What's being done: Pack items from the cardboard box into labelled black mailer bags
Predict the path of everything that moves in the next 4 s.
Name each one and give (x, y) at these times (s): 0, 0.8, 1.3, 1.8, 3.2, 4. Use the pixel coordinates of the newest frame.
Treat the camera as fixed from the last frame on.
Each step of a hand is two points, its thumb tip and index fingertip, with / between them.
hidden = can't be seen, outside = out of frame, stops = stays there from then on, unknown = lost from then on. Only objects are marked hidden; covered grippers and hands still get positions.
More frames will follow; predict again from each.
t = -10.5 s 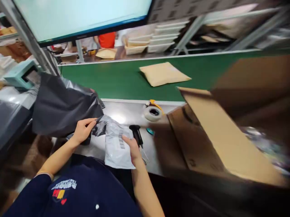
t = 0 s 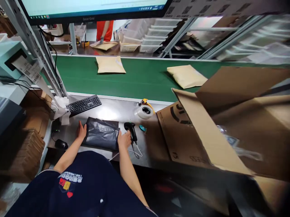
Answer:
white shipping label: (27, 69) (27, 69) (27, 69) hidden (114, 130) (120, 161)
left hand: (88, 126)/(83, 121) (59, 99)/(61, 97) (9, 55)/(14, 54) (24, 56)/(25, 50) (113, 133)/(115, 133) (69, 144)/(68, 142)

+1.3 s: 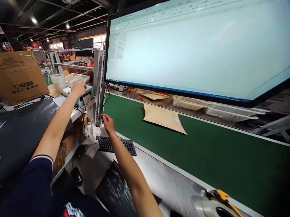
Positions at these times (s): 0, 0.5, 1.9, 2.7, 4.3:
white shipping label: (88, 102) hidden (156, 207) outside (127, 195)
left hand: (84, 90)/(86, 89) (91, 91)/(93, 88) (151, 212)/(154, 214) (87, 179)/(88, 176) (87, 174)/(89, 170)

